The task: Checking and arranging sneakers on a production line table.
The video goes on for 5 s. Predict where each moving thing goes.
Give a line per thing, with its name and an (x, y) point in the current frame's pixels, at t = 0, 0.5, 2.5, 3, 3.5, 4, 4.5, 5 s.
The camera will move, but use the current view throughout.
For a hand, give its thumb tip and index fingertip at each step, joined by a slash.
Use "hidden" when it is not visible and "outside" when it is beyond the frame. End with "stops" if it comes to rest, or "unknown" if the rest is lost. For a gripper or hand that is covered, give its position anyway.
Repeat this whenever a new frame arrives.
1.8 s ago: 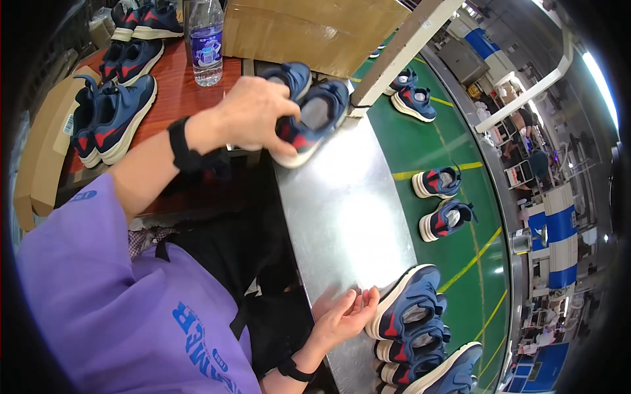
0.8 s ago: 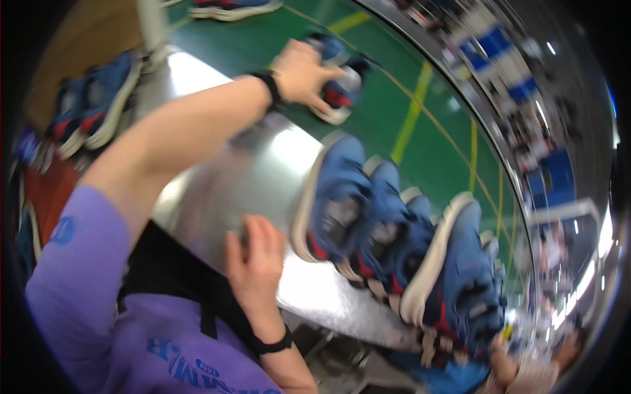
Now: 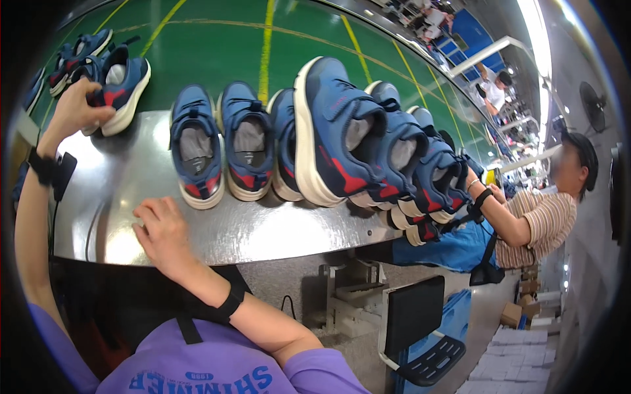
blue and red strap sneaker: (122, 91) (81, 190) (90, 223) (107, 222) (100, 220) (104, 224) (102, 238) (112, 240)
blue and red strap sneaker: (89, 79) (56, 184) (64, 193) stops
left hand: (104, 113)/(94, 95) (107, 246)/(85, 214) (155, 295)/(128, 267) (145, 286)/(129, 269) (154, 286)/(130, 268) (131, 234)/(100, 181) (98, 244)/(88, 210) (105, 231)/(100, 232)
right hand: (138, 227)/(138, 214) (155, 220)/(154, 201) (148, 166)/(144, 211) (148, 203)/(153, 233) (148, 220)/(155, 230) (145, 291)/(148, 261) (164, 289)/(153, 258) (171, 294)/(166, 288)

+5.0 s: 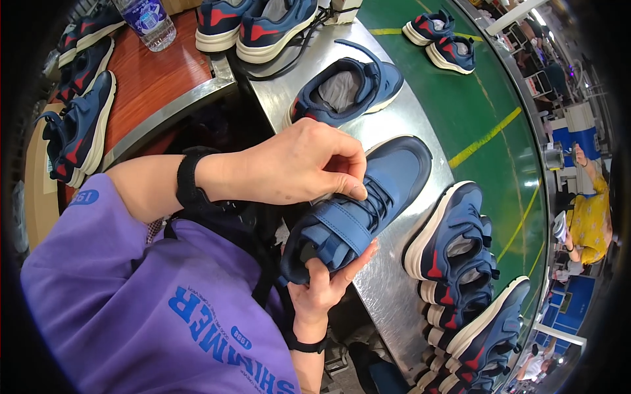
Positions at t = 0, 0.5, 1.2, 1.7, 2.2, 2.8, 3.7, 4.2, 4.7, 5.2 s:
blue and red strap sneaker: (357, 212) (356, 210) (349, 221) (339, 213) (344, 210) (410, 186) (374, 148) stops
blue and red strap sneaker: (347, 92) (347, 92) (347, 92) (347, 92) (347, 92) (352, 164) (334, 174) (326, 190) (327, 184) (305, 161)
left hand: (358, 195)/(347, 182) (349, 185)/(354, 177) (376, 204)/(378, 185) (369, 197)/(355, 173) (352, 211)/(371, 173) (313, 229)/(329, 200) (333, 123)/(342, 93) (340, 130)/(351, 137) (315, 169)/(324, 164) (256, 177)/(286, 143)
right hand: (294, 258)/(305, 259) (296, 254)/(310, 260) (294, 255)/(305, 255) (289, 256)/(295, 255) (280, 248)/(309, 255) (370, 216)/(408, 219) (293, 218)/(310, 218) (291, 239)/(306, 240) (288, 239)/(303, 239) (254, 219)/(268, 210)

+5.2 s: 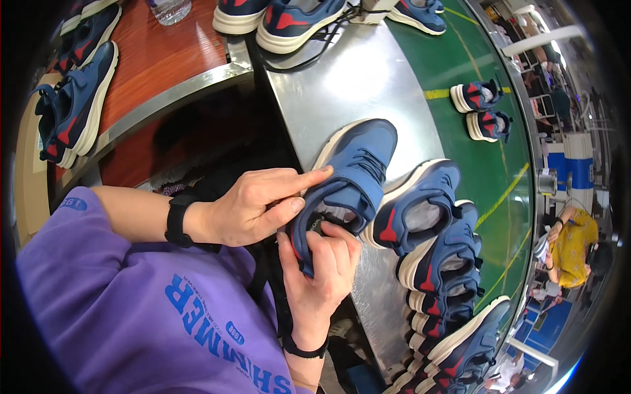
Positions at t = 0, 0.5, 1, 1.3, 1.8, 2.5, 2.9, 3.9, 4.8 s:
blue and red strap sneaker: (416, 207) (416, 207) (416, 207) (416, 207) (416, 207) (420, 203) (424, 195) (411, 179) (493, 313)
blue and red strap sneaker: (343, 189) (354, 161) (358, 152) (357, 148) (357, 155) (371, 155) (385, 165) (353, 159) (447, 242)
left hand: (296, 201)/(328, 170) (370, 159)/(385, 130) (341, 165)/(358, 113) (331, 152)/(348, 113) (345, 140)/(365, 124) (329, 212)/(357, 169) (330, 218)/(345, 211) (317, 161)/(352, 127) (327, 135)/(350, 113)
right hand: (286, 236)/(305, 233) (290, 197)/(313, 195) (292, 192)/(317, 181) (291, 183)/(321, 169) (302, 183)/(329, 176) (371, 231)/(415, 225) (363, 235)/(385, 230) (314, 213)/(363, 197) (398, 333)/(457, 326)

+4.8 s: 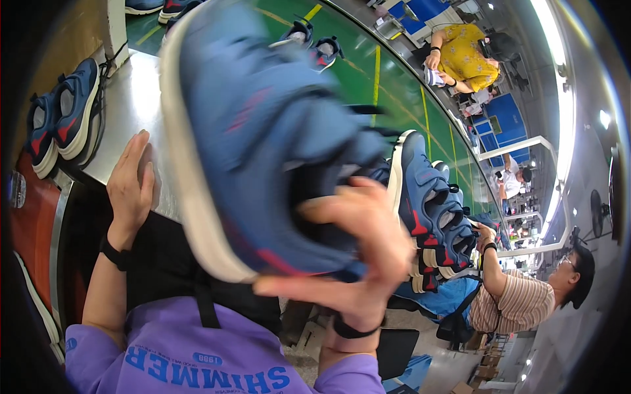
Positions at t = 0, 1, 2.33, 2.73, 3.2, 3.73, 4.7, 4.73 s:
blue and red strap sneaker: (261, 148) (305, 157) stops
pair of blue and red sneakers: (311, 44) (311, 44) (310, 54) (207, 72) (111, 106) (106, 113) stops
blue and red strap sneaker: (130, 29) (130, 29) (130, 29) (130, 29) (130, 29) (130, 29) (258, 44) (259, 47)
blue and red strap sneaker: (183, 13) (183, 13) (183, 13) (183, 13) (183, 13) (183, 13) (250, 17) (249, 18)
left hand: (141, 169)/(140, 139) (151, 166)/(155, 150) (328, 62)/(314, 49) (237, 112)/(220, 84) (121, 151)/(112, 129) (226, 55)/(240, 32) (236, 64)/(238, 40) (241, 65)/(241, 41)
right hand: (260, 264)/(309, 208) (334, 195)/(381, 171) (236, 215)/(241, 194) (253, 210)/(260, 188) (254, 213)/(257, 191) (246, 216)/(252, 193) (236, 218)/(242, 197) (235, 218)/(240, 196)

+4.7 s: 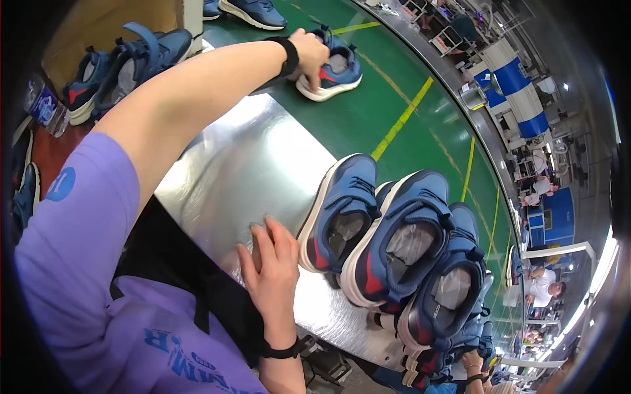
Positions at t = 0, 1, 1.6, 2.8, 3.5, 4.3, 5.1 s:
blue and red strap sneaker: (332, 76) (235, 177) (213, 229) (232, 235) (264, 231) (247, 196) (247, 196)
blue and red strap sneaker: (327, 41) (185, 149) (185, 149) (185, 149) (185, 149) (194, 190) (166, 228)
left hand: (310, 90)/(317, 65) (232, 239)/(233, 224) (201, 286)/(190, 281) (230, 294)/(233, 273) (245, 258)/(250, 207) (209, 200)/(217, 170) (168, 166)/(173, 215)
right hand: (244, 247)/(256, 229) (259, 249)/(267, 237) (276, 256)/(261, 286) (262, 299)/(283, 282) (224, 277)/(255, 269) (167, 238)/(195, 221) (178, 277)/(184, 272)

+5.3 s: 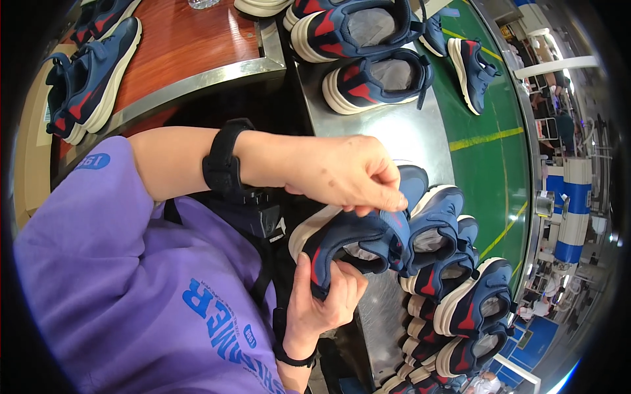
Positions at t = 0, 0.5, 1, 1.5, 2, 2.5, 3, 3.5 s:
blue and red strap sneaker: (357, 231) (360, 223) (358, 214) (356, 215) (353, 223) (353, 216) (368, 205) (395, 177)
left hand: (401, 208)/(370, 215) (371, 216)/(344, 220) (301, 215)/(333, 213) (371, 188)/(392, 176) (370, 196)/(385, 194) (361, 192)/(385, 190) (339, 228)/(366, 183) (366, 195)/(383, 160)
right hand: (302, 255)/(322, 259) (305, 259)/(325, 264) (284, 247)/(298, 249) (283, 247)/(297, 250) (285, 249)/(299, 251) (288, 244)/(306, 245) (305, 232)/(327, 236) (334, 204)/(363, 202)

